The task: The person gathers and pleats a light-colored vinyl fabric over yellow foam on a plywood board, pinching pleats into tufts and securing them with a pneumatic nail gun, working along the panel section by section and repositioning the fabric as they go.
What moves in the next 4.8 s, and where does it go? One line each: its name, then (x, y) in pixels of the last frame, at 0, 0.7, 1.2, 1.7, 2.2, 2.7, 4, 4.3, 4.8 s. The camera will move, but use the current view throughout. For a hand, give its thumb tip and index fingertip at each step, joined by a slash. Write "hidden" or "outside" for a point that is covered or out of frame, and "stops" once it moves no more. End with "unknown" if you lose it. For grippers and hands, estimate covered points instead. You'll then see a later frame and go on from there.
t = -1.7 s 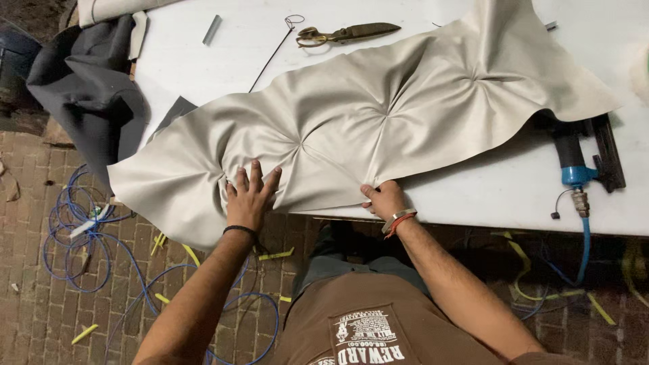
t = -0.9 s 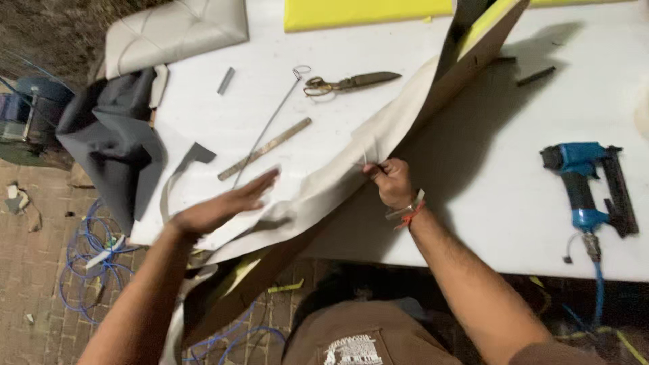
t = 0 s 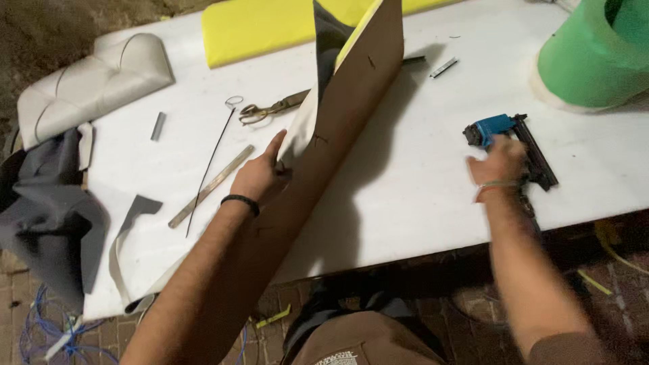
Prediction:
tufted cream vinyl-covered foam and plywood panel: (304, 177) (290, 199) (280, 204) (290, 206) (253, 208) (276, 220) (263, 181) (283, 169) (283, 163)
blue and black pneumatic nail gun: (507, 149) (350, 172) (340, 178) (420, 159) (489, 148) (467, 169) stops
left hand: (288, 177)/(282, 132) (291, 169)/(287, 126) (272, 161)/(277, 126) (285, 176)/(288, 138) (270, 237)/(291, 196) (302, 262)/(306, 229) (319, 157)/(322, 151) (356, 111)/(365, 104) (360, 104)/(365, 100)
right hand: (466, 159)/(493, 139) (342, 197)/(349, 194) (317, 201)/(323, 196) (395, 181)/(408, 177) (467, 165)/(495, 138) (382, 193)/(386, 190) (349, 164)/(362, 169) (363, 140)/(362, 144) (370, 140)/(382, 151)

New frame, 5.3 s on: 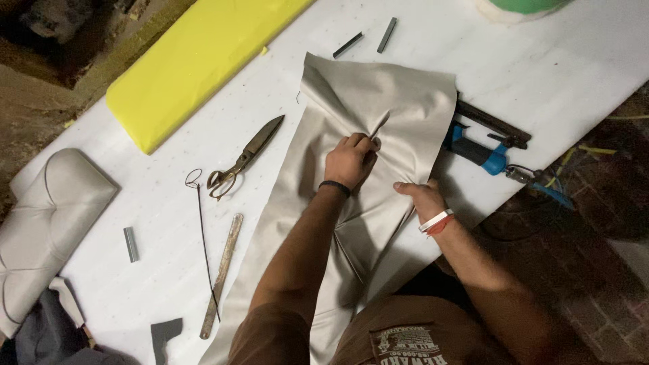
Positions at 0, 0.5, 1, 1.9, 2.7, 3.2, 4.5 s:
tufted cream vinyl-covered foam and plywood panel: (319, 259) (323, 268) (320, 272) (339, 275) (342, 278) (343, 282) (357, 277)
left hand: (373, 154)/(373, 148) (380, 158)/(385, 150) (400, 193)/(403, 167) (390, 215)/(391, 211) (425, 206)/(429, 189) (429, 213)/(430, 206) (438, 208)/(432, 200)
right hand: (395, 183)/(399, 184) (404, 184)/(407, 183) (444, 127)/(455, 111) (430, 205)/(431, 195) (427, 206)/(429, 192) (433, 208)/(429, 204) (438, 207)/(446, 204)

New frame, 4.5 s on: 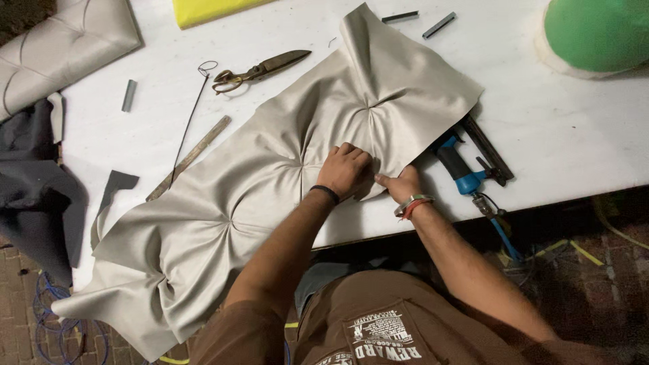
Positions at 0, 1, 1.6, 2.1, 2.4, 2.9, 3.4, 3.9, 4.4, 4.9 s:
tufted cream vinyl-covered foam and plywood panel: (269, 193) (246, 168) (247, 158) (266, 165) (265, 166) (258, 169) (259, 160) (254, 161) (262, 169) (277, 126)
left hand: (369, 171)/(368, 161) (289, 69)/(277, 74) (349, 118)/(356, 112) (370, 134)/(371, 124) (370, 138)/(373, 128) (358, 105)/(366, 98) (359, 98)/(358, 92) (273, 208)/(277, 162) (246, 230)/(249, 193) (217, 243)/(229, 183)
right hand: (374, 174)/(383, 177) (353, 152)/(367, 157) (350, 143)/(354, 141) (368, 147)/(372, 150) (368, 148)/(370, 146) (363, 153)/(369, 159) (358, 151)/(366, 155) (357, 149)/(363, 156) (365, 155)/(372, 162) (329, 71)/(325, 78)

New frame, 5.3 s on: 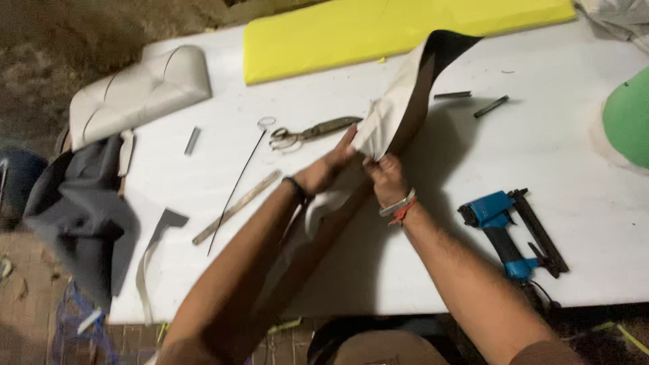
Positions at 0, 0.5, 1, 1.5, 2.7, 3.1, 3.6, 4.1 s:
tufted cream vinyl-covered foam and plywood panel: (330, 208) (326, 225) (330, 239) (323, 245) (314, 229) (323, 210) (314, 222) (309, 259)
blue and black pneumatic nail gun: (509, 233) (509, 233) (498, 227) (401, 194) (506, 209) stops
left hand: (357, 147)/(357, 124) (353, 170)/(350, 134) (349, 189)/(350, 142) (348, 179)/(352, 137) (382, 208)/(360, 168) (271, 298)/(225, 301) (230, 342)/(219, 348) (283, 337)/(285, 326)
right hand: (365, 157)/(356, 152) (391, 194)/(398, 194) (480, 248)/(506, 234) (397, 217)/(402, 218) (454, 236)/(458, 217) (375, 305)/(372, 294) (344, 324)/(357, 321) (336, 344)/(333, 330)

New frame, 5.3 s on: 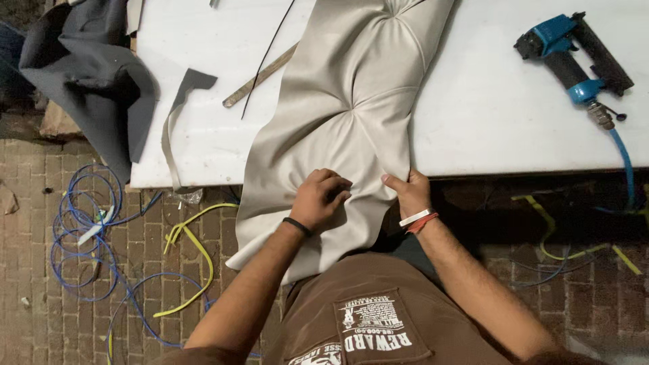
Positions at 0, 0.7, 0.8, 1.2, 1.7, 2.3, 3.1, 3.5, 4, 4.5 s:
tufted cream vinyl-covered foam and plywood panel: (370, 61) (368, 60) (369, 53) (364, 45) (364, 57) (362, 66) (366, 59) (366, 56) (366, 47) (362, 39)
left hand: (346, 195)/(347, 187) (346, 250)/(341, 233) (343, 244)/(338, 234) (335, 227)/(332, 223) (335, 189)/(336, 185) (363, 146)/(370, 129) (369, 180)/(375, 154) (373, 174)/(378, 159) (366, 170)/(370, 163) (345, 210)/(320, 179)
right hand: (382, 174)/(384, 166) (368, 170)/(372, 163) (367, 167)/(370, 158) (362, 162)/(363, 151) (369, 176)/(367, 155) (388, 162)/(382, 157) (384, 176)/(382, 164) (380, 166)/(391, 173) (381, 161)/(385, 160) (371, 159)/(389, 160)

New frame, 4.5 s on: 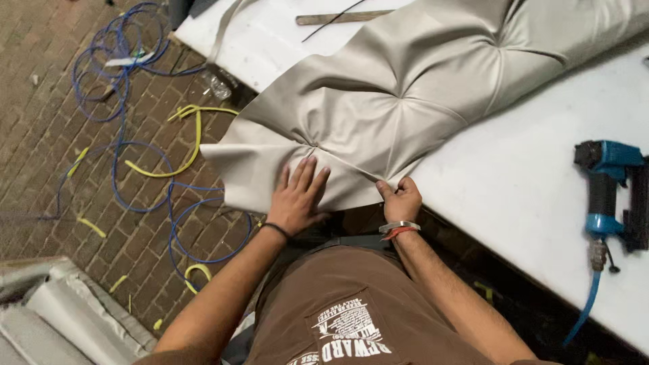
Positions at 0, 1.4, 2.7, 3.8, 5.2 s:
tufted cream vinyl-covered foam and plywood panel: (449, 73) (410, 10) (421, 0) (454, 59) (350, 59)
blue and black pneumatic nail gun: (611, 190) (611, 190) (368, 101) (577, 169) (577, 169)
left hand: (328, 205)/(325, 165) (332, 80)/(332, 36) (323, 88)/(322, 31) (409, 216)/(417, 165) (330, 137)/(330, 138)
right hand: (380, 180)/(395, 192) (324, 92)/(319, 91) (366, 135)/(370, 135) (469, 89)/(472, 91) (400, 124)/(401, 129)

